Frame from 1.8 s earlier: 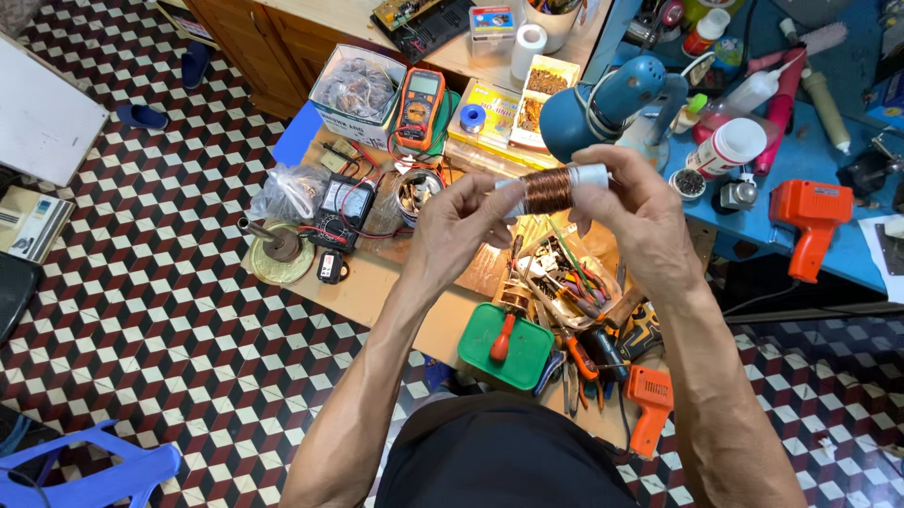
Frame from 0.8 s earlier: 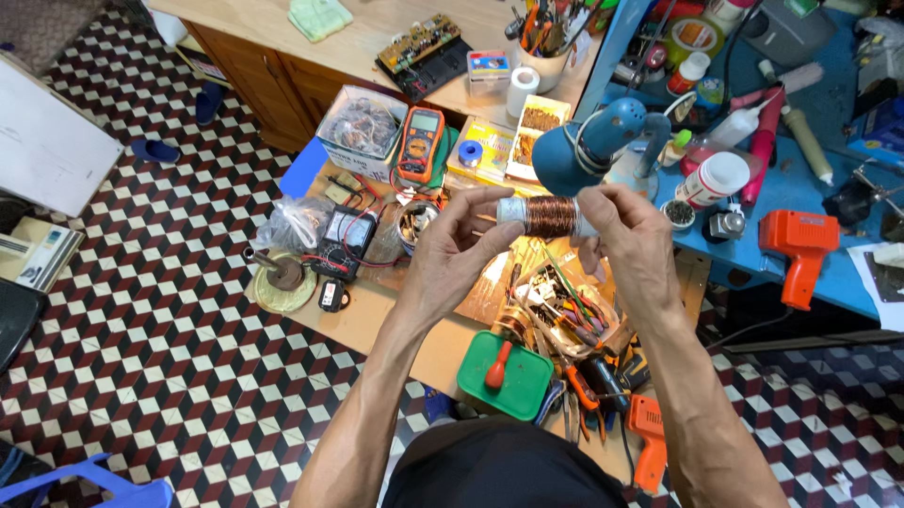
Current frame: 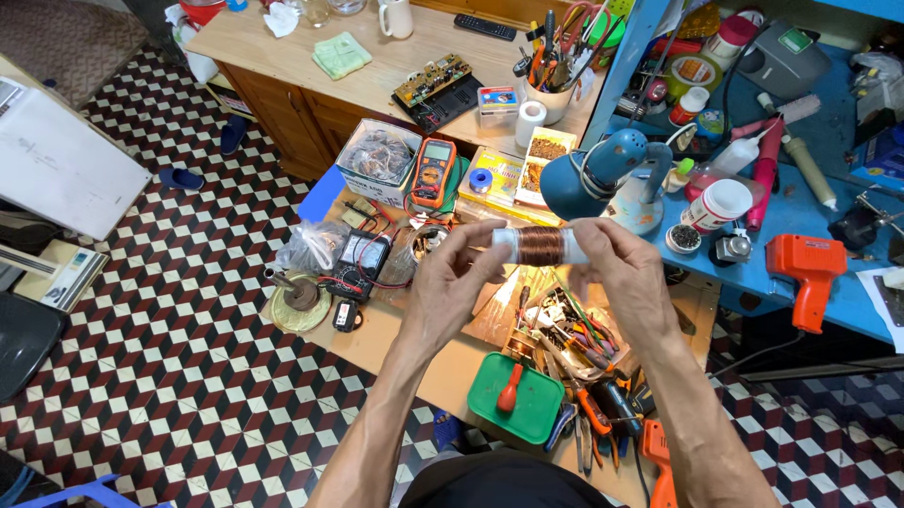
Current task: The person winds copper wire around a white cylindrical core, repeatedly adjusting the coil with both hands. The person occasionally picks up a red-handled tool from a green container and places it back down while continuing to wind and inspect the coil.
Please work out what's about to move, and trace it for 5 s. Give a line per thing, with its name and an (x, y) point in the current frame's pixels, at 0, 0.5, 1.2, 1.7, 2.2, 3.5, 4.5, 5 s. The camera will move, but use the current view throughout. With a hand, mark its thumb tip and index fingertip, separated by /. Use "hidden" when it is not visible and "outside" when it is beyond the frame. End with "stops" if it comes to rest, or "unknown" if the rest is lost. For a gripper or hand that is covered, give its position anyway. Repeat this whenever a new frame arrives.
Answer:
left hand: (500, 252)/(497, 231) (496, 238)/(491, 234) (513, 260)/(507, 223) (505, 235)/(502, 225) (499, 238)/(493, 235) (498, 252)/(493, 234) (496, 253)/(489, 253) (507, 276)/(501, 254)
right hand: (582, 234)/(560, 234) (569, 247)/(556, 233) (578, 223)/(561, 230) (574, 240)/(562, 231) (569, 238)/(560, 231) (567, 239)/(552, 236) (558, 252)/(552, 250) (570, 243)/(560, 251)

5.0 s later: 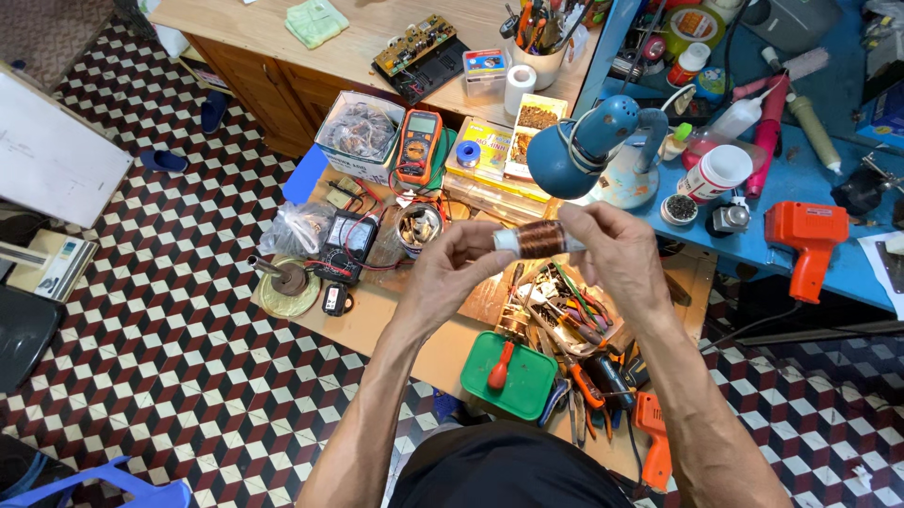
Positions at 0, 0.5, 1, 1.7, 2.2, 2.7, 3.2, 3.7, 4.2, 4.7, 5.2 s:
left hand: (502, 254)/(496, 230) (508, 249)/(506, 234) (503, 239)/(513, 240) (507, 238)/(508, 231) (503, 236)/(509, 229) (507, 250)/(509, 226) (510, 246)/(513, 227) (507, 240)/(507, 227) (512, 251)/(511, 222) (504, 239)/(507, 231) (507, 248)/(502, 226)

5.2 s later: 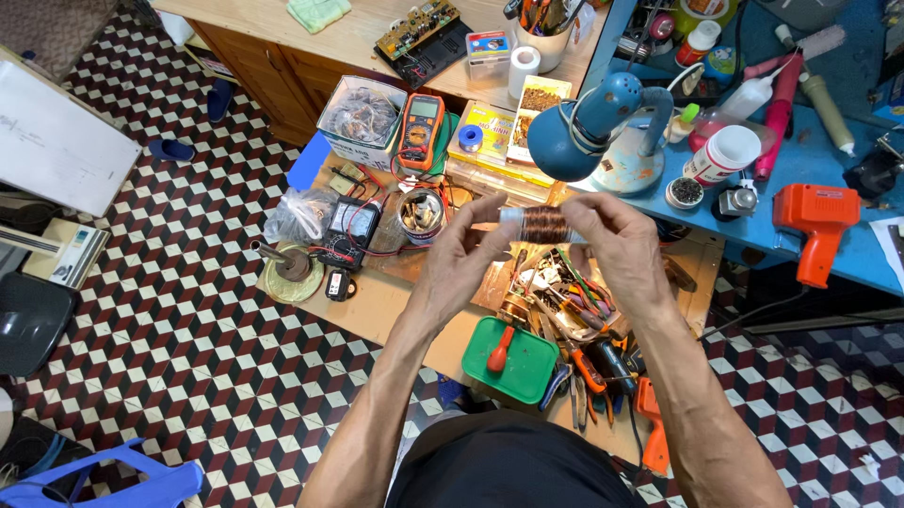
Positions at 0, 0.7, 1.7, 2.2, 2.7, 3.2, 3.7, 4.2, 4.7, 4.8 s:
white cylindrical core wound with copper wire: (544, 224) (548, 232) (533, 244) (525, 257) (530, 263) (528, 264) (519, 258) (523, 252) stops
left hand: (508, 231)/(504, 208) (513, 234)/(512, 220) (507, 252)/(500, 249) (492, 254)/(497, 254) (498, 272)/(497, 264) (501, 275)/(499, 259) (493, 257)/(496, 248) (496, 258)/(493, 248) (488, 257)/(487, 234) (490, 258)/(492, 238)
right hand: (572, 209)/(560, 204) (574, 214)/(565, 211) (558, 234)/(547, 228) (549, 244)/(542, 237) (545, 245)/(542, 249) (553, 239)/(542, 245) (539, 245)/(532, 236) (546, 241)/(532, 233) (544, 232)/(538, 236) (549, 231)/(535, 230)

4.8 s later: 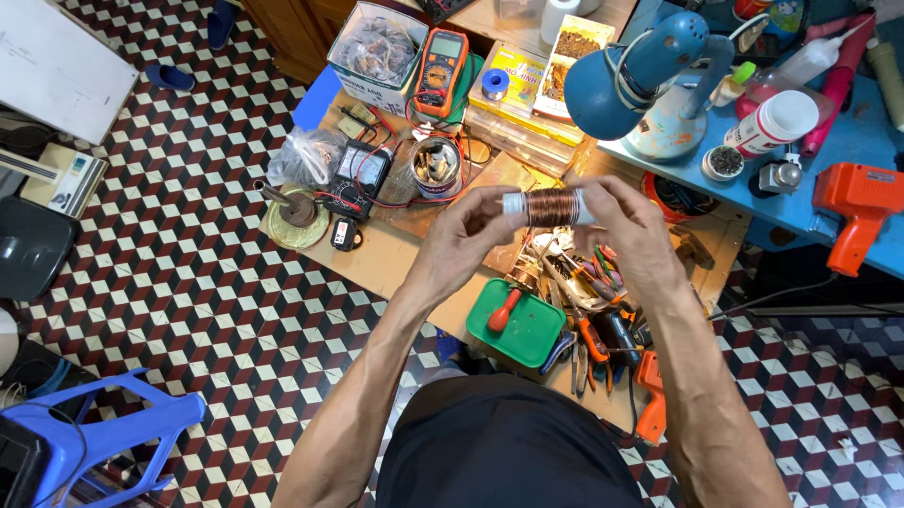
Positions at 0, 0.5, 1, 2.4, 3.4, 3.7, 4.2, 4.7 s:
white cylindrical core wound with copper wire: (549, 207) (547, 210) (542, 205) (527, 204) (529, 203) (529, 216) stops
left hand: (517, 217)/(518, 194) (511, 203)/(509, 202) (511, 212)/(505, 187) (501, 198)/(499, 198) (494, 203)/(497, 210) (507, 214)/(510, 205) (502, 209)/(502, 209) (506, 201)/(510, 203)
right hand: (587, 191)/(569, 188) (574, 198)/(564, 188) (573, 188)/(560, 197) (558, 190)/(553, 191) (562, 200)/(553, 188) (561, 189)/(548, 201) (565, 207)/(552, 197) (561, 212)/(554, 191)

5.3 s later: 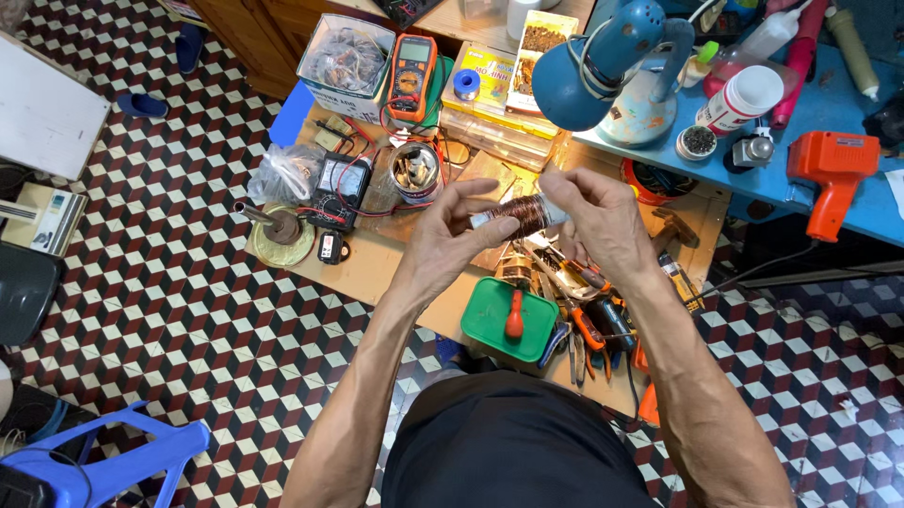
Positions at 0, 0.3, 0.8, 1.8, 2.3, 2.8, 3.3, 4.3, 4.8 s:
white cylindrical core wound with copper wire: (520, 216) (519, 213) (531, 214) (525, 222) (526, 223) (504, 231) (518, 243) (573, 203) (566, 226)
left hand: (506, 221)/(495, 194) (498, 208)/(498, 199) (499, 208)/(502, 201) (499, 213)/(506, 208) (492, 223)/(495, 216) (474, 215)/(478, 221) (518, 264)/(514, 236) (579, 206)/(580, 219) (546, 212)/(547, 220)
right hand: (552, 182)/(541, 196) (549, 204)/(540, 200) (553, 196)/(547, 190) (564, 208)/(552, 201) (565, 221)/(559, 204) (535, 235)/(529, 225) (546, 238)/(545, 233) (662, 197)/(627, 180) (606, 241)/(599, 218)

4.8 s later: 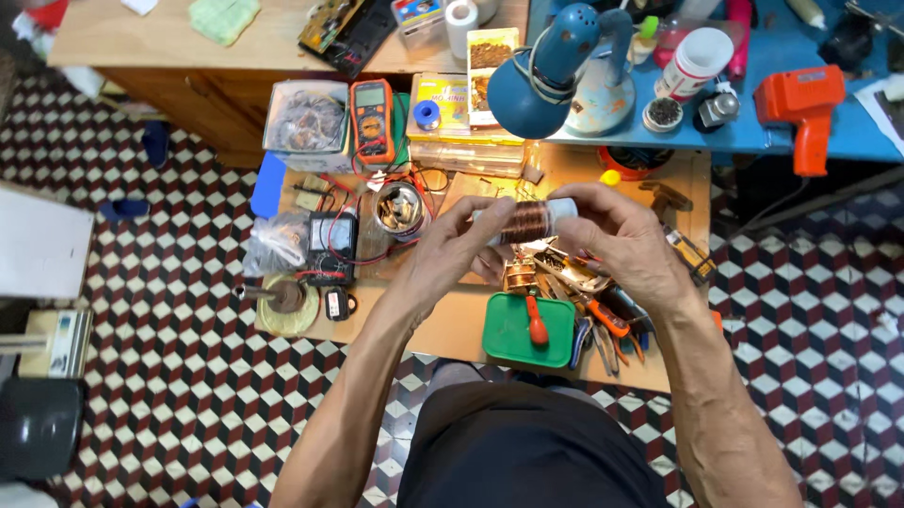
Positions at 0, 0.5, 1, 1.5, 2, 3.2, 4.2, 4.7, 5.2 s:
white cylindrical core wound with copper wire: (525, 222) (518, 228) (526, 216) (542, 223) (532, 223) (534, 219) (529, 219) (530, 242) (531, 253)
left hand: (501, 216)/(508, 221) (482, 219)/(490, 236) (488, 233)/(494, 214) (513, 245)/(503, 221) (493, 232)/(500, 226) (499, 229)/(493, 214) (494, 229)/(498, 227) (491, 245)/(499, 246) (503, 258)/(503, 259)
right hand: (566, 224)/(555, 204) (543, 218)/(537, 208) (548, 187)/(538, 185) (562, 191)/(547, 197) (567, 216)/(546, 201) (563, 209)/(547, 190) (562, 213)/(548, 201) (560, 229)/(547, 216) (556, 236)/(548, 234)

